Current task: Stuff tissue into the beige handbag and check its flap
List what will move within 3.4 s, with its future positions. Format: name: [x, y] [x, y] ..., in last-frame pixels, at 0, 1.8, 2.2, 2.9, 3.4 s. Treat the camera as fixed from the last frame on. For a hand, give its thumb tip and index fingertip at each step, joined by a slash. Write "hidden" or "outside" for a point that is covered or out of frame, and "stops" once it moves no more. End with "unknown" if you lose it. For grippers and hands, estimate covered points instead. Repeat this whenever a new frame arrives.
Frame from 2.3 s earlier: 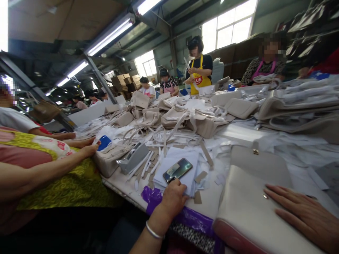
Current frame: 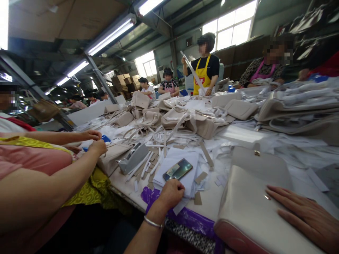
white tissue sheet: [180, 173] [194, 172] [256, 159] [295, 186] [281, 182]
left hand: [181, 191]/[185, 195] [200, 144]/[195, 147] [317, 225]/[314, 224] [243, 187]/[260, 194] [241, 185]/[253, 194]
right hand: [280, 214]/[268, 194] [283, 207]/[270, 190] [306, 174]/[280, 169] outside [315, 193]/[292, 164]

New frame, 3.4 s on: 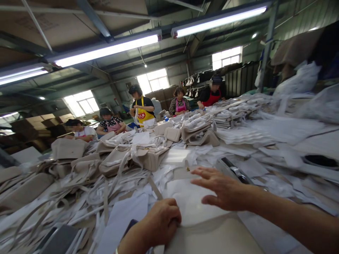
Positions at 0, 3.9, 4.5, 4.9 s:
white tissue sheet: [193, 201] [192, 216] stops
thin white paper roll: hidden [99, 199] [202, 184] [197, 187]
left hand: [172, 225]/[182, 228] [102, 185]/[101, 186] [199, 188]/[198, 190] [194, 188]/[198, 188]
right hand: [204, 202]/[192, 183] [200, 228]/[188, 207] [198, 230]/[185, 198] [197, 227]/[185, 196]

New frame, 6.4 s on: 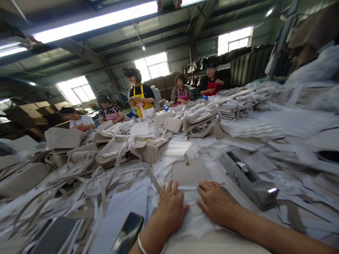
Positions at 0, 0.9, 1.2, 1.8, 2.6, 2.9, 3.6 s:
beige handbag: [199, 226] [199, 226] [199, 226] [200, 211] [202, 236] [200, 243] [202, 253]
left hand: [188, 207]/[184, 194] [201, 213]/[197, 192] [201, 214]/[196, 193] [200, 214]/[197, 194] [199, 218]/[199, 194] [183, 221]/[183, 204] [179, 234]/[171, 225]
right hand: [199, 201]/[197, 191] [199, 189]/[198, 192] [200, 189]/[203, 195] [186, 172]/[187, 167] [196, 193]/[199, 200] [197, 204]/[198, 209] [199, 209]/[195, 209]

